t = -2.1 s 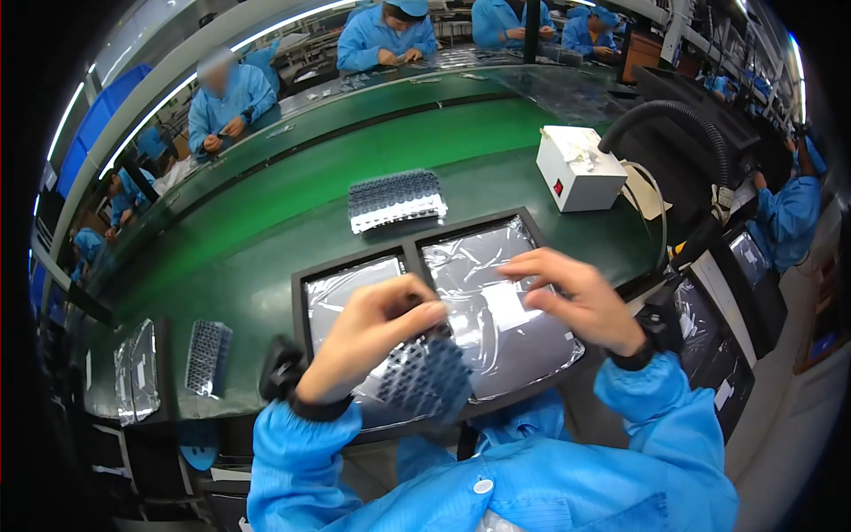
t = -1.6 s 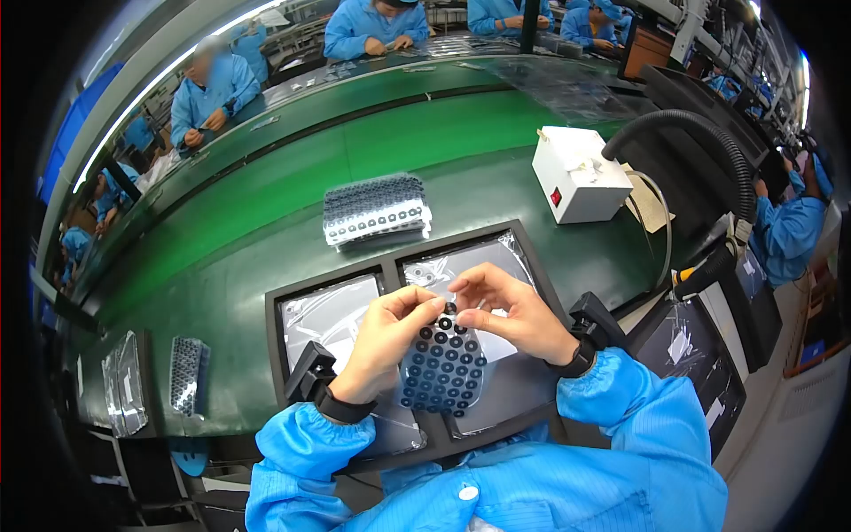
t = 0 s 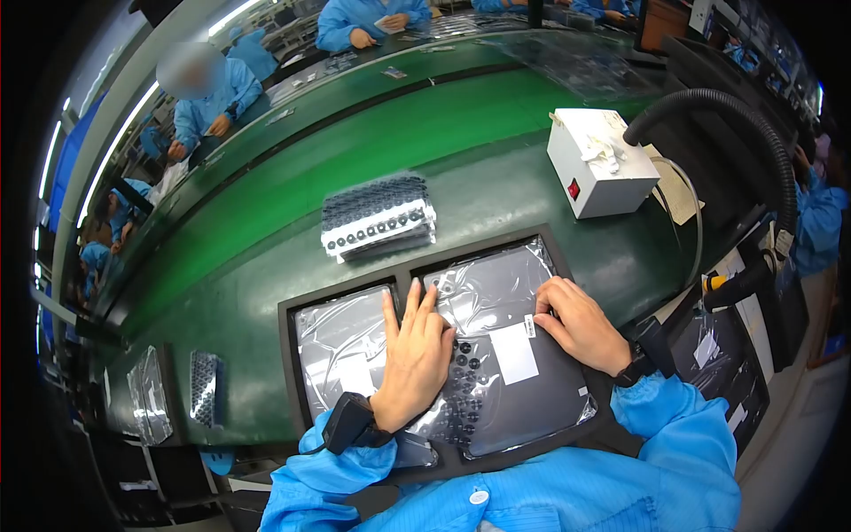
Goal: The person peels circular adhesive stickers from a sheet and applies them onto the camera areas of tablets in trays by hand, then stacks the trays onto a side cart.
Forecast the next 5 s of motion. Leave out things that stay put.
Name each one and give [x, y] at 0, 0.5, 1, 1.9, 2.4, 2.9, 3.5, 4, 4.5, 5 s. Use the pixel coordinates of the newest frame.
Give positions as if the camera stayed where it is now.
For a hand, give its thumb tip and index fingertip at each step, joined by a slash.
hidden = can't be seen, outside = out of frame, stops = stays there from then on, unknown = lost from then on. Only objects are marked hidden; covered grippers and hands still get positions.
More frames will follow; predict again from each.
clear sheet of black round stickers: [456, 392] [418, 419] [408, 417] [416, 397] [418, 398] [420, 411] [412, 419] [413, 417] [406, 417] [385, 417]
black ring sticker: hidden hidden [439, 284] [428, 301] stops
black ring sticker: hidden hidden hidden hidden [425, 340] [438, 348] [438, 281] [436, 282] [426, 287] [413, 293]
left hand: [447, 331]/[440, 326] [444, 348]/[441, 336] [438, 353]/[436, 336] [434, 341]/[429, 334] [422, 331]/[428, 330] [441, 340]/[447, 348] [440, 347]/[441, 334] [440, 351]/[437, 341] [440, 348]/[436, 340] [376, 344]/[383, 351]
right hand: [537, 320]/[545, 312] [477, 290]/[484, 278] [452, 287]/[455, 279] [462, 317]/[442, 278] [434, 343]/[424, 309] [453, 356]/[447, 342] [441, 278]/[447, 273] [445, 284]/[447, 278] [462, 292]/[441, 277] [410, 393]/[389, 352]

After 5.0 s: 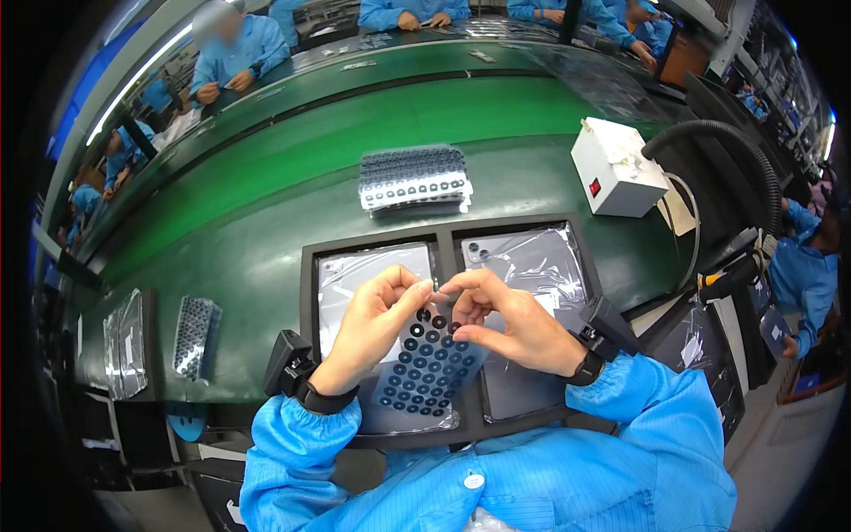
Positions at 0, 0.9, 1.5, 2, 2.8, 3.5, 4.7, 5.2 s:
clear sheet of black round stickers: [427, 363] [325, 393] [408, 366] [415, 381] [409, 382] [412, 371] [405, 381] [402, 383]
black foam tray with two tablets: [455, 327] [458, 331] [504, 321] stops
black ring sticker: [437, 295] hidden hidden hidden [362, 274] stops
left hand: [428, 286]/[429, 296] [283, 333]/[292, 345] [375, 301]/[362, 275] [382, 329]/[372, 289] [383, 331]/[378, 325] [373, 325]/[368, 298] [374, 322]/[369, 316] [372, 323]/[367, 316]
right hand: [457, 338]/[444, 292] [566, 277]/[568, 276] [595, 256]/[598, 255] [506, 268]/[512, 259] [372, 274]/[371, 268] [396, 309]/[369, 274] [361, 264]/[364, 259] [362, 269]/[363, 263]

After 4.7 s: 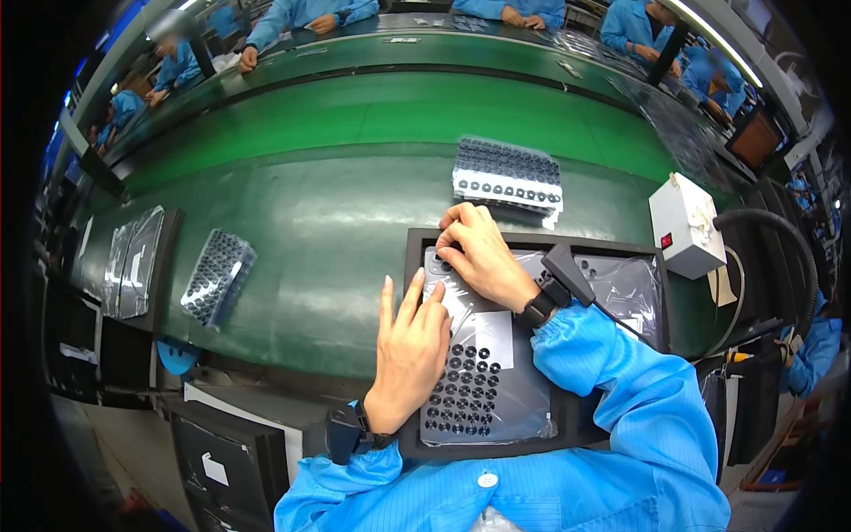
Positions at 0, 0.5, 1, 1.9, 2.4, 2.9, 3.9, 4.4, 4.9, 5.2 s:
clear sheet of black round stickers: [464, 388] [462, 389] [465, 391] [470, 374] [441, 437] [413, 492] outside outside outside [559, 483]
black foam tray with two tablets: [561, 346] [561, 346] [561, 346] [561, 346] [561, 346] [560, 345] [219, 511] [219, 508] hidden hidden
black foam tray with two tablets: [741, 421] [741, 421] [741, 421] [741, 421] [741, 421] [741, 421] [741, 421] [741, 421] [741, 421] [722, 472]
left hand: [445, 319]/[442, 312] [443, 320]/[440, 311] [445, 320]/[444, 309] [449, 299]/[448, 288] [341, 354]/[347, 363] [406, 433]/[414, 429] outside outside [238, 486]/[246, 478] [612, 430]/[600, 434]
right hand: [443, 253]/[448, 249] [441, 257]/[445, 251] [475, 273]/[457, 252] [605, 276]/[605, 271] [628, 308]/[632, 272] [657, 393]/[663, 370] [231, 445]/[225, 417] [237, 445]/[230, 420] [498, 449]/[486, 422] [655, 447]/[673, 437]

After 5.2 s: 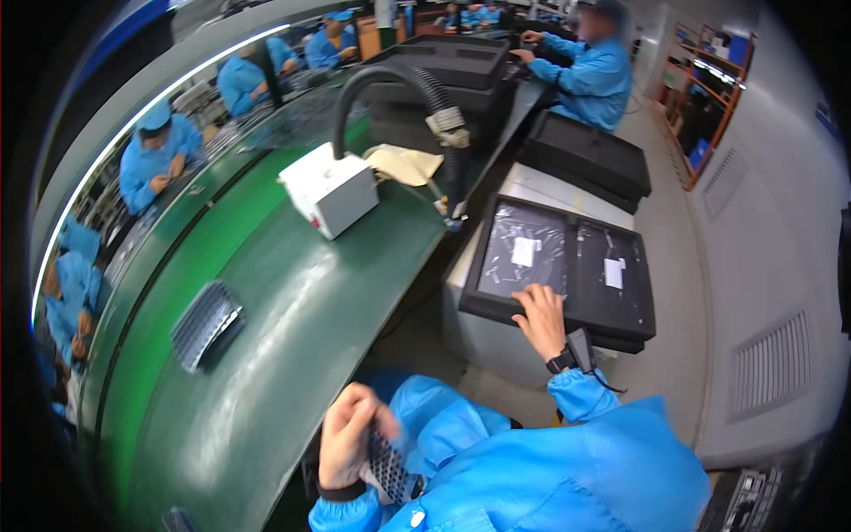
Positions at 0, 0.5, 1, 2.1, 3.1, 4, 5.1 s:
clear sheet of black round stickers: [387, 468] [467, 379] [504, 397] [254, 512] [299, 409] [310, 412] [311, 409]
black foam tray with two tablets: [569, 266] [569, 291] [580, 308] [287, 409] stops
black ring sticker: hidden hidden hidden hidden [264, 376] [282, 343] [245, 328]
left hand: [367, 399]/[374, 406] [471, 326]/[474, 330] [506, 345]/[504, 348] [215, 475]/[223, 482] [268, 361]/[276, 365] [271, 379]/[245, 357] [276, 380]/[262, 355]
right hand: [517, 316]/[516, 294] [575, 330]/[573, 317] [657, 313]/[660, 322] [328, 308]/[307, 280] [288, 381]/[277, 371] [306, 335]/[297, 346] [251, 324]/[254, 319]

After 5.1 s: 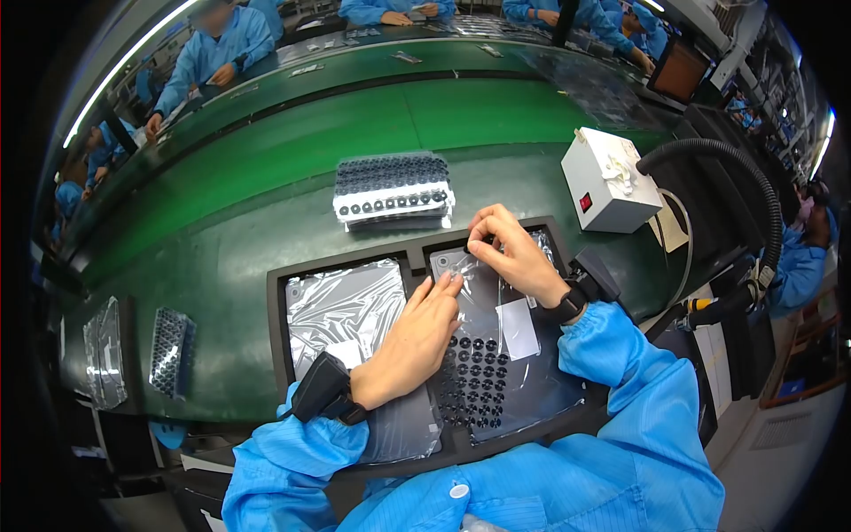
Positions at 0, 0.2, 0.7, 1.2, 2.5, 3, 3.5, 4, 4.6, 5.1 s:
clear sheet of black round stickers: [471, 380] [471, 380] [469, 380] [467, 380] [485, 375] [478, 376] [478, 376] [472, 374] [418, 411] [362, 367]
black ring sticker: [469, 250] [460, 261] [455, 266] [454, 267] [454, 269] [454, 269] [454, 269] [454, 269] [454, 269] hidden
black ring sticker: hidden hidden hidden hidden [493, 322] [441, 261] [442, 260] [441, 263] [441, 263] hidden
black ring sticker: hidden hidden hidden hidden hidden hidden hidden hidden [395, 376] [416, 350]
left hand: [454, 322]/[462, 288] [450, 330]/[457, 307] [443, 335]/[452, 311] [438, 332]/[447, 309] [444, 320]/[451, 289] [441, 329]/[446, 302] [441, 330]/[445, 305] [431, 325]/[428, 312] [370, 363]/[365, 367] [307, 323]/[295, 309]
right hand: [473, 247]/[477, 243] [461, 261]/[466, 255] [457, 265]/[462, 259] [475, 280]/[463, 266] [516, 325]/[504, 334] [446, 258]/[453, 253] [454, 263]/[454, 258] [472, 260]/[448, 249] [408, 385]/[405, 373] [424, 349]/[425, 334]

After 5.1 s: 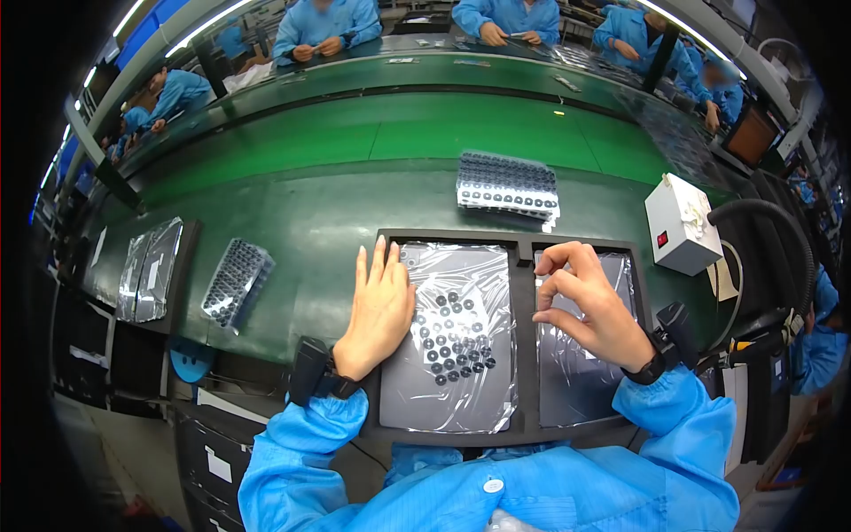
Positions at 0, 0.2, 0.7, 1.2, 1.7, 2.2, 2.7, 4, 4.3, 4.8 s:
clear sheet of black round stickers: [452, 338] [456, 345] [446, 363] [438, 375] [432, 377] [435, 378] [437, 377] [460, 383] [455, 374] [449, 381]
black ring sticker: [535, 319] [516, 297] [415, 249] [422, 254] [410, 261] [410, 262] [411, 261] [410, 262] [410, 262] hidden
black ring sticker: hidden hidden hidden hidden hidden hidden hidden [454, 340] [426, 250] [402, 253]
left hand: [409, 285]/[402, 269] [411, 297]/[404, 259] [405, 315]/[404, 303] [407, 315]/[409, 303] [406, 314]/[402, 309] [406, 318]/[407, 304] [406, 315]/[411, 291] [418, 320]/[416, 324] [410, 321]/[403, 319] [410, 328]/[403, 323]
right hand: [540, 320]/[548, 305] [523, 296]/[533, 283] [421, 249]/[427, 244] [427, 250]/[432, 245] [414, 260]/[418, 253] [415, 263]/[418, 253] [442, 265]/[412, 256] [461, 344]/[464, 327] [432, 250]/[437, 243] [404, 250]/[408, 245]

